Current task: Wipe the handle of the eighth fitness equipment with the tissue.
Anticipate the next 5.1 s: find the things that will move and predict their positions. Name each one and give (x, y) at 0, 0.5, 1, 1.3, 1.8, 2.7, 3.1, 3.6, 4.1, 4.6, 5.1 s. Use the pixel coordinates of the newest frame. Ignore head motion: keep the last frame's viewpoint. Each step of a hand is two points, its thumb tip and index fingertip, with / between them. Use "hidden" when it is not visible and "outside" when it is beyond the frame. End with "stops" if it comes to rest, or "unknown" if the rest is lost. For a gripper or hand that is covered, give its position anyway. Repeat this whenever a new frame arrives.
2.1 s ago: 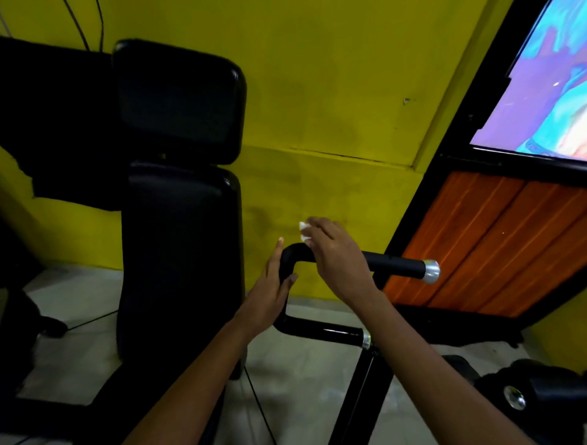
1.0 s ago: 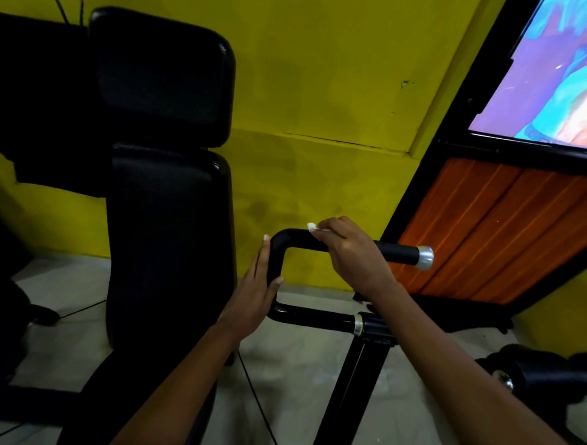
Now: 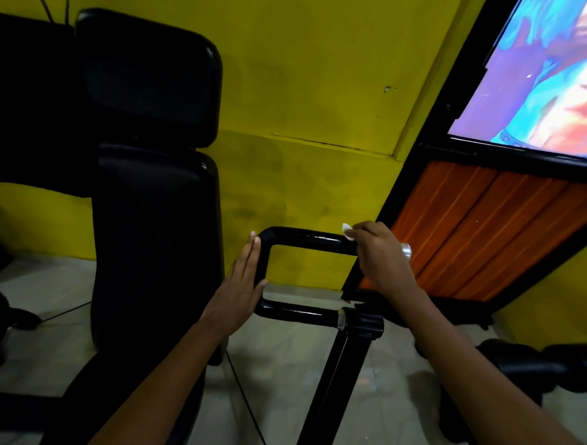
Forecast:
small white tissue: (348, 230) (377, 241) (285, 221) (280, 233) (311, 242) (347, 254) (377, 261) (288, 227) (333, 233) (378, 238) (277, 220)
right hand: (354, 241)/(348, 231) (383, 256)/(376, 240) (294, 244)/(289, 230) (291, 250)/(285, 235) (317, 251)/(314, 245) (357, 266)/(351, 259) (382, 269)/(376, 262) (293, 245)/(291, 230) (383, 256)/(376, 237) (383, 250)/(376, 238) (282, 227)/(278, 224)

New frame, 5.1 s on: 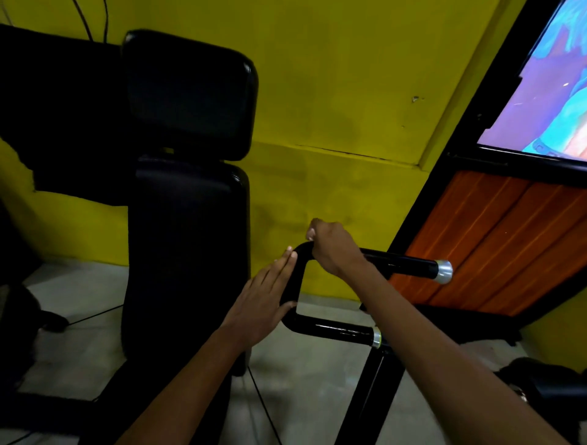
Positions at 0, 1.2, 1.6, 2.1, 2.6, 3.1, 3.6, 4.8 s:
small white tissue: (311, 234) hidden hidden hidden hidden hidden hidden (304, 284)
left hand: (299, 303)/(292, 252) (236, 236)/(230, 193) stops
right hand: (317, 241)/(312, 238) (304, 261)/(293, 243) (310, 253)/(299, 236) (297, 260)/(286, 245) (294, 289)/(281, 276) (295, 282)/(285, 271) (282, 309)/(277, 303) (308, 277)/(311, 268)

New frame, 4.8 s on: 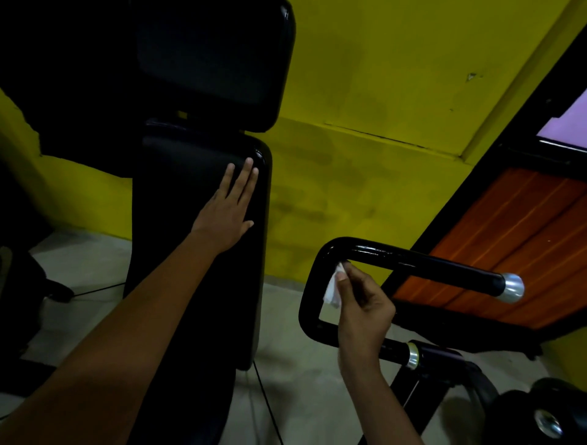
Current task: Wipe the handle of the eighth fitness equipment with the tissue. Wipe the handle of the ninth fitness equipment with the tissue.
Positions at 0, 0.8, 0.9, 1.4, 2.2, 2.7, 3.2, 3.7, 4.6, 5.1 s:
small white tissue: (333, 287) (321, 311) (325, 308) (327, 303) (386, 203) hidden hidden hidden hidden hidden
left hand: (257, 223)/(251, 168) (254, 224)/(250, 170) (254, 224)/(250, 169) (253, 224)/(250, 170) (216, 262)/(201, 189) unknown
right hand: (339, 279)/(342, 268) (328, 301)/(330, 297) (329, 298)/(331, 293) (332, 284)/(329, 281) (371, 195)/(373, 209) unknown

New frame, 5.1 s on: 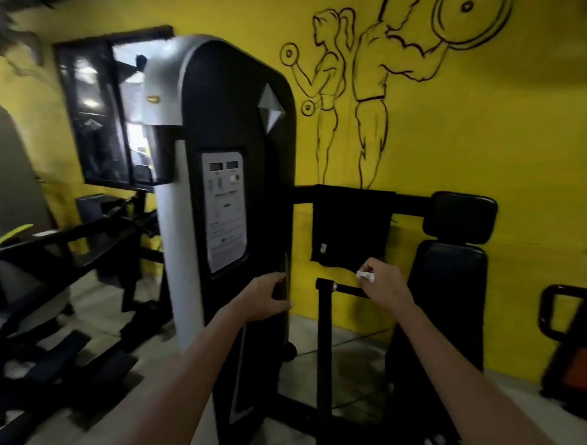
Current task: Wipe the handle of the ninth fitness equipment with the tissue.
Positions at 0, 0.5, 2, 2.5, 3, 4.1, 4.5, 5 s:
small white tissue: (365, 276) (367, 266) hidden hidden hidden (360, 250) (373, 252) hidden
left hand: (294, 302)/(286, 272) (314, 285)/(309, 265) (331, 291)/(328, 279) stops
right hand: (363, 275)/(365, 278) (365, 265)/(362, 264) (342, 252)/(337, 246) (342, 251)/(341, 251) (351, 254)/(347, 250) (370, 257)/(363, 251) (379, 260)/(371, 251) (368, 254)/(365, 254)

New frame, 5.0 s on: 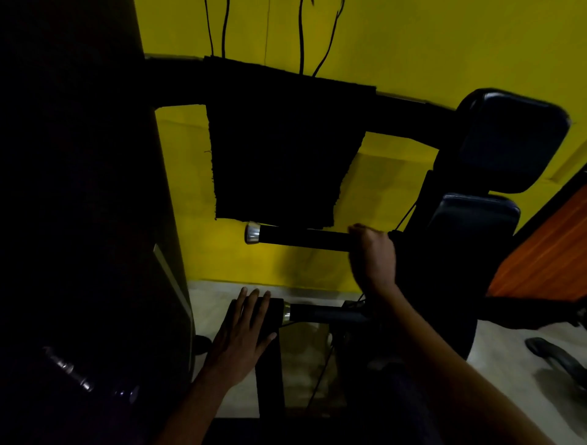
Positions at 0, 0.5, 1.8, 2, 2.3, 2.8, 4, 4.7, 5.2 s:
small white tissue: hidden hidden (285, 235) (288, 236) (288, 244) (321, 247) (377, 254) (253, 229) (272, 220)
right hand: (355, 238)/(346, 239) (262, 240)/(255, 236) (286, 241)/(284, 228) (292, 244)/(287, 239) (294, 243)/(289, 240) (324, 251)/(319, 247) (380, 260)/(378, 255) (269, 244)/(261, 237) (276, 208)/(281, 196)

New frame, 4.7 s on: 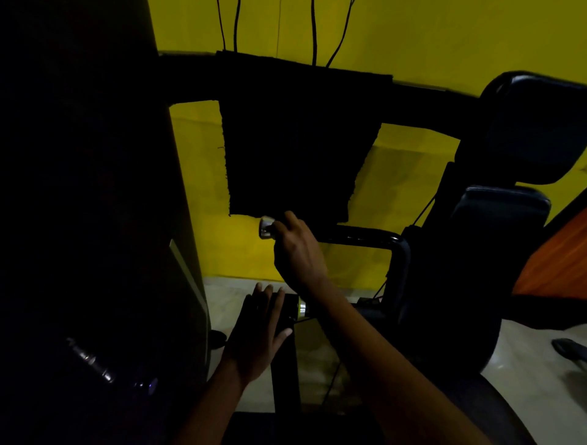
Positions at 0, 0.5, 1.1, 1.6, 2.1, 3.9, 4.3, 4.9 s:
small white tissue: (268, 224) (286, 215) (291, 218) (275, 220) (284, 216) (366, 222) (333, 219) (283, 213)
right hand: (284, 239)/(275, 232) (290, 202)/(296, 191) (298, 206)/(301, 193) (292, 213)/(291, 201) (297, 203)/(296, 198) (366, 209)/(365, 224) unknown

